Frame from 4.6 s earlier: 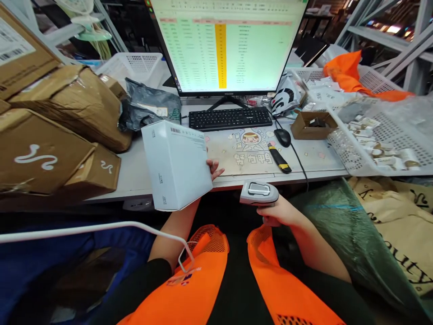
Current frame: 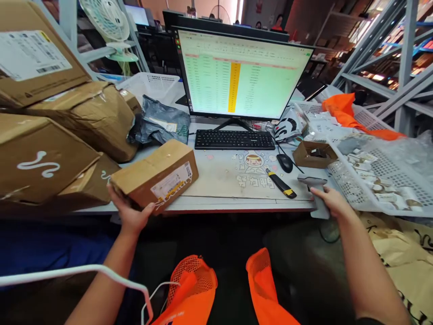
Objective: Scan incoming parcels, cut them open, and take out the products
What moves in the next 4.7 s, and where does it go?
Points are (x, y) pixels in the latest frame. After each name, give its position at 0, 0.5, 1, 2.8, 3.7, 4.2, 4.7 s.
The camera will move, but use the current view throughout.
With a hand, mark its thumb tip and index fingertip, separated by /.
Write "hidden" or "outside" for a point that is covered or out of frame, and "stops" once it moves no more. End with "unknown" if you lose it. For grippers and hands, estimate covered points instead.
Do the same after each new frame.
small brown cardboard box: (156, 177) (159, 171) (169, 175) (142, 181) (174, 173) (173, 173) (205, 179)
black and yellow utility knife: (281, 184) hidden hidden (259, 182) (208, 196) (236, 168) (229, 185)
left hand: (156, 199)/(109, 183) (134, 182)/(132, 163) (132, 174)/(136, 165) (123, 203)/(113, 190) (196, 195)/(182, 181) (194, 195)/(182, 182) (186, 190)/(178, 176)
right hand: (307, 189)/(311, 190) (259, 153)/(261, 147) (255, 153)/(261, 148) (259, 186)/(260, 179) (214, 204)/(212, 190) (241, 174)/(240, 164) (234, 191)/(230, 179)

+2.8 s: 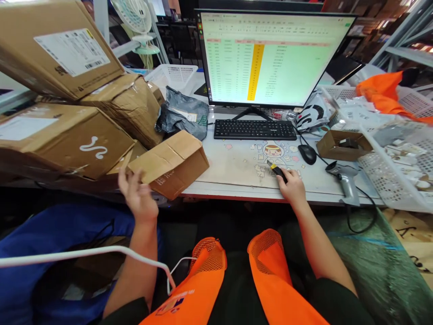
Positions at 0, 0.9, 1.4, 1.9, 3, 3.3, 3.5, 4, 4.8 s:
small brown cardboard box: (170, 164) (198, 157) (198, 157) (226, 164) (231, 165) (232, 165) (237, 167) (235, 169) (230, 177)
black and yellow utility knife: (278, 172) (231, 180) (257, 155) (252, 170) (251, 159) (309, 150) (288, 162) (289, 166) (289, 166)
left hand: (157, 181)/(148, 170) (218, 179)/(206, 165) (216, 179)/(207, 166) (209, 174)/(201, 161) (222, 180)/(217, 171) (220, 184)/(215, 173) (242, 156)/(238, 149) (269, 143)/(262, 148) (256, 152)/(249, 151)
right hand: (279, 176)/(280, 168) (236, 188)/(233, 175) (262, 161)/(261, 151) (257, 176)/(252, 165) (258, 162)/(260, 161) (306, 155)/(309, 154) (289, 163)/(290, 159) (258, 157)/(260, 147) (266, 167)/(266, 169)

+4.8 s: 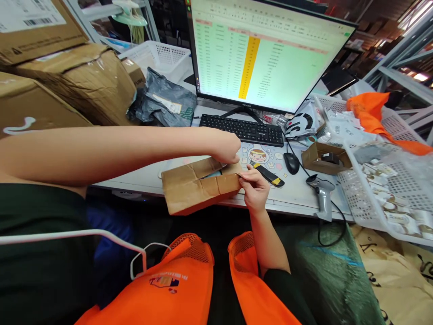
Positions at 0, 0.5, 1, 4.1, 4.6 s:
small brown cardboard box: (202, 184) (209, 177) (208, 178) hidden hidden
light blue product box: hidden (204, 179) (204, 179) hidden (181, 158)
left hand: (235, 159)/(228, 157) (226, 146)/(229, 150) (217, 150)/(220, 146) unknown
right hand: (241, 178)/(241, 180) (252, 195)/(255, 195) (223, 186)/(234, 185) outside unknown

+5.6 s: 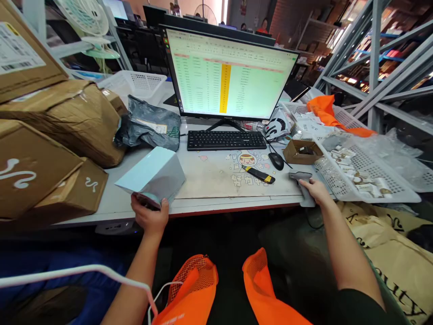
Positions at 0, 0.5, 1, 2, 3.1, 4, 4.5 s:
light blue product box: (153, 177) (150, 178) (148, 184) (144, 182) (146, 181) (147, 181) (150, 178)
left hand: (167, 200)/(132, 196) (168, 200)/(133, 200) (167, 204)/(135, 205) (166, 203)/(133, 207) (166, 204)/(135, 208) (167, 203)/(134, 203) (167, 202)/(139, 204)
right hand: (300, 182)/(303, 184) (246, 149)/(247, 148) (243, 150)/(246, 146) (242, 146)/(246, 141) (233, 139)/(237, 137) (239, 149)/(244, 145) (242, 146)/(244, 142)

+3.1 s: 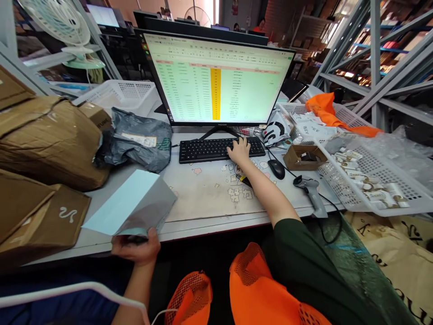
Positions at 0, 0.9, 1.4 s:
right hand: (229, 148)/(233, 145) (236, 158)/(241, 153) (239, 156)/(241, 151)

